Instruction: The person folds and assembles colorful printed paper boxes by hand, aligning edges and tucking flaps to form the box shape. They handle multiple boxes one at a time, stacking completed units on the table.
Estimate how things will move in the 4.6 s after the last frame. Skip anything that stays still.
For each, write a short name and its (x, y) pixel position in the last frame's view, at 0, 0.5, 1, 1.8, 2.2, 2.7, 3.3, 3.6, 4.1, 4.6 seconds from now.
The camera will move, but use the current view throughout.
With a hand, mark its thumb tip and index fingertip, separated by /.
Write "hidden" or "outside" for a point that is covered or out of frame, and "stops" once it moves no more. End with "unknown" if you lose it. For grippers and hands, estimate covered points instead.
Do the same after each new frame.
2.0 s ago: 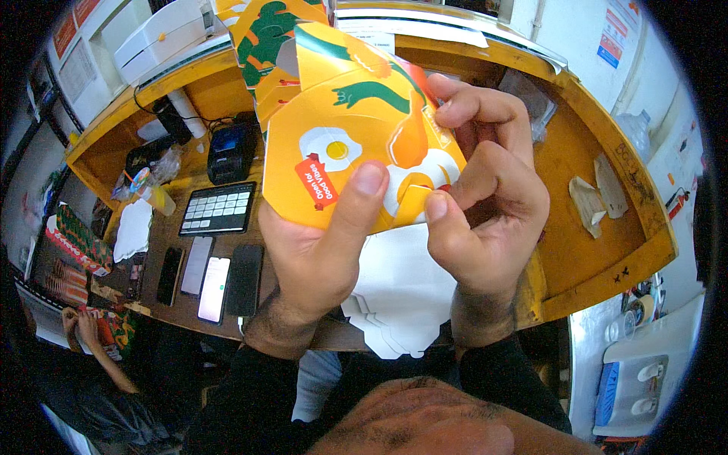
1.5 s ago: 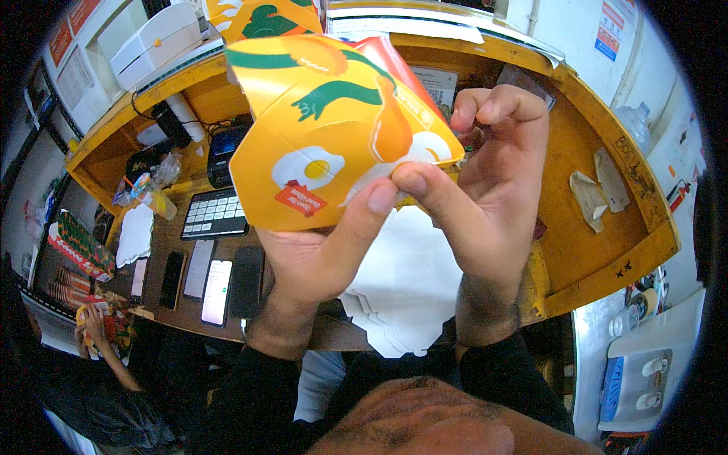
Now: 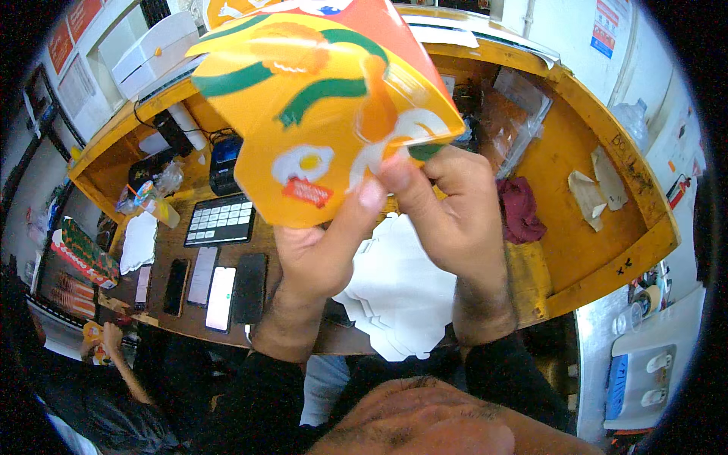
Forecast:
yellow and red printed paper box: (336, 108) (357, 149) (357, 182) (353, 232) (348, 232) (347, 248) (344, 239) (346, 239) (342, 213) (390, 207)
left hand: (351, 216)/(328, 134) (355, 196)/(337, 132) (390, 227)/(391, 185) (348, 202)/(337, 156) (361, 213)/(321, 134) (364, 233)/(317, 141) (361, 209)/(319, 136) (352, 195)/(306, 129) (361, 233)/(327, 159) (406, 283)/(419, 226)
right hand: (377, 173)/(411, 201) (453, 199)/(479, 156) (395, 212)/(388, 145) (399, 206)/(370, 181) (398, 203)/(367, 188) (385, 215)/(383, 210) (385, 224)/(380, 210) (399, 216)/(378, 203) (383, 233)/(358, 174) (418, 283)/(387, 130)

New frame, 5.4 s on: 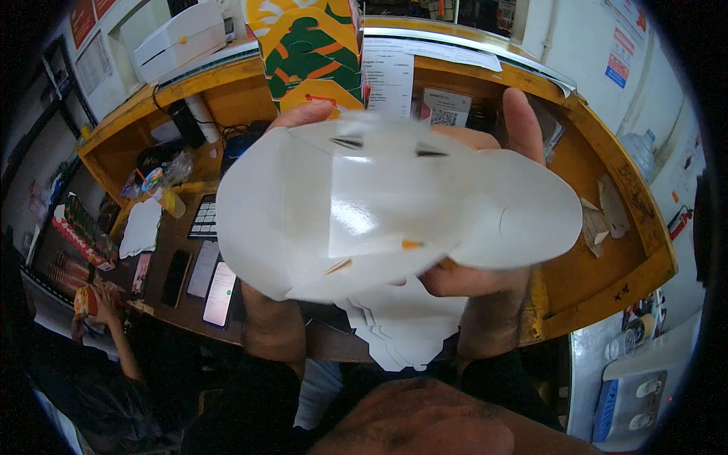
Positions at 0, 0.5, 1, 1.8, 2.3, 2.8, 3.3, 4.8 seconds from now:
yellow and red printed paper box: (381, 207) (379, 214) (367, 186) outside outside outside outside outside
stack of nested colorful paper boxes: (313, 63) (313, 63) (313, 63) (324, 86) (323, 93) (325, 108) (324, 113) (332, 128)
left hand: (344, 192)/(251, 98) (326, 207)/(237, 126) (230, 153)/(199, 94) (383, 153)/(269, 85) (345, 110)/(256, 73) outside outside outside/(294, 1)
right hand: (398, 288)/(534, 90) (433, 242)/(422, 211) (433, 232)/(424, 205) outside outside outside outside outside

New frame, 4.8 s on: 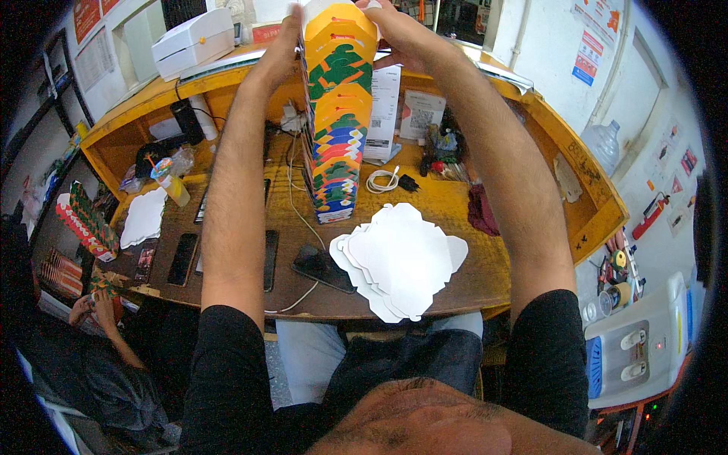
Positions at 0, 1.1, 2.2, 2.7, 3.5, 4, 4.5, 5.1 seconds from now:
yellow and red printed paper box: (339, 20) (337, 22) (309, 29) (292, 28) (308, 16) (321, 18) (346, 27) (328, 30)
stack of nested colorful paper boxes: (339, 119) (335, 124) (328, 127) (326, 126) (328, 124) (329, 124) (340, 131) (336, 136)
left hand: (294, 11)/(307, 19) (287, 9)/(312, 14) (266, 24)/(297, 21) (246, 32)/(283, 20) (331, 3)/outside (328, 23)/outside (364, 40)/(355, 4) (319, 36)/(294, 20)
right hand: (357, 5)/(351, 8) (333, 5)/outside (349, 18)/(341, 30) (339, 41)/(337, 31) (335, 31)/(338, 38) (350, 51)/(348, 57) (354, 49)/(364, 7) (356, 88)/(373, 28)

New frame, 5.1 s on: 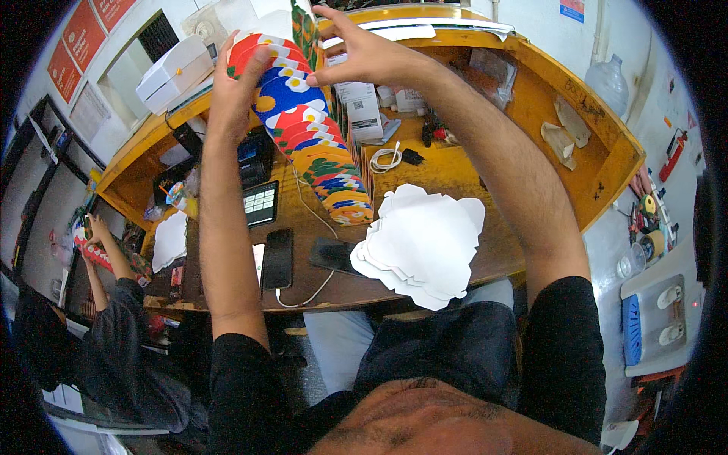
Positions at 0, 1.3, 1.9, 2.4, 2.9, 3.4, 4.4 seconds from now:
yellow and red printed paper box: (271, 36) (263, 34) (293, 36) (293, 35) (287, 41) (290, 43) (262, 53)
stack of nested colorful paper boxes: (309, 131) (304, 132) (313, 129) (319, 129) (320, 133) (324, 139) (288, 100)
left hand: (261, 46)/(243, 36) (285, 65)/(237, 40) (308, 91)/(259, 34) (250, 57)/(241, 42) (242, 55)/(250, 35) (183, 263)/(257, 106) (222, 327)/(298, 222)
right hand: (310, 82)/(316, 18) (313, 126)/(318, 111) (313, 152)/(346, 74) (316, 150)/(340, 76) (320, 150)/(342, 74) (361, 209)/(367, 132) (435, 223)/(453, 198)

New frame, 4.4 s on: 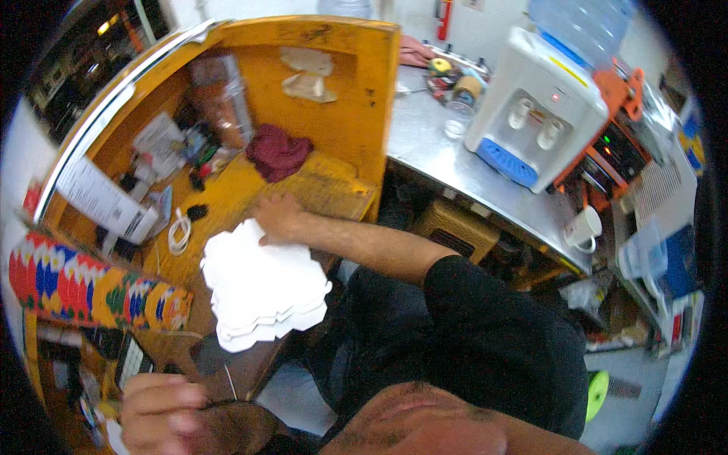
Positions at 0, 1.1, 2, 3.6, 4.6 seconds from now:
green and blue printed paper box: (264, 273) (196, 212) (123, 207) (151, 273) (137, 272)
left hand: outside/(120, 422) (117, 306)/(106, 257) (138, 256)/(114, 212) (140, 260)/(104, 238) (134, 260)/(95, 238)
right hand: (264, 246)/(261, 212) (205, 139)/(200, 125) (147, 238)/(106, 204) (144, 228)/(127, 235) (147, 250)/(116, 246)

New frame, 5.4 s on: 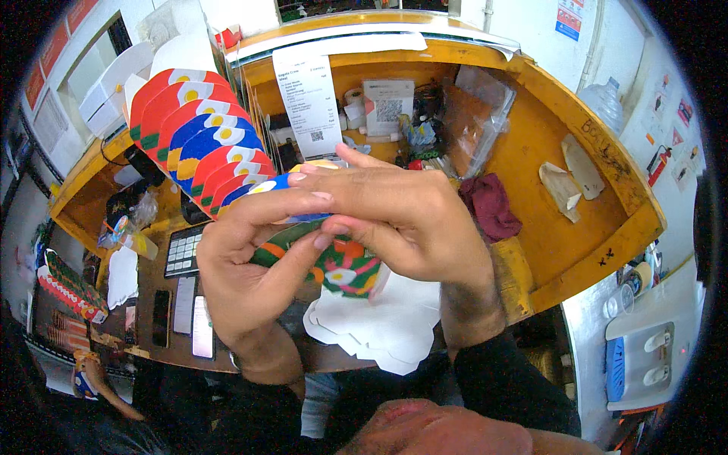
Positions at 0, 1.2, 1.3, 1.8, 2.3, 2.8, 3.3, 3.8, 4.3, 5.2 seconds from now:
green and blue printed paper box: (330, 239) (357, 157) (355, 123) (389, 128) (337, 167) (314, 156) (323, 151) (321, 151) (326, 165) (315, 157)
left hand: (321, 241)/(304, 195) (392, 256)/(356, 141) (379, 227)/(348, 145) (367, 218)/(353, 172) (348, 223)/(330, 193) (331, 216)/(329, 202) (352, 264)/(308, 182) (328, 202)/(305, 132) (361, 199)/(350, 146) (371, 226)/(362, 179)
right hand: (335, 227)/(308, 190) (396, 142)/(388, 123) (388, 160)/(378, 140) (368, 210)/(368, 139) (382, 225)/(353, 191) (368, 236)/(364, 194) (387, 237)/(391, 196) (395, 218)/(408, 191) (393, 216)/(410, 191) (403, 214)/(424, 189)

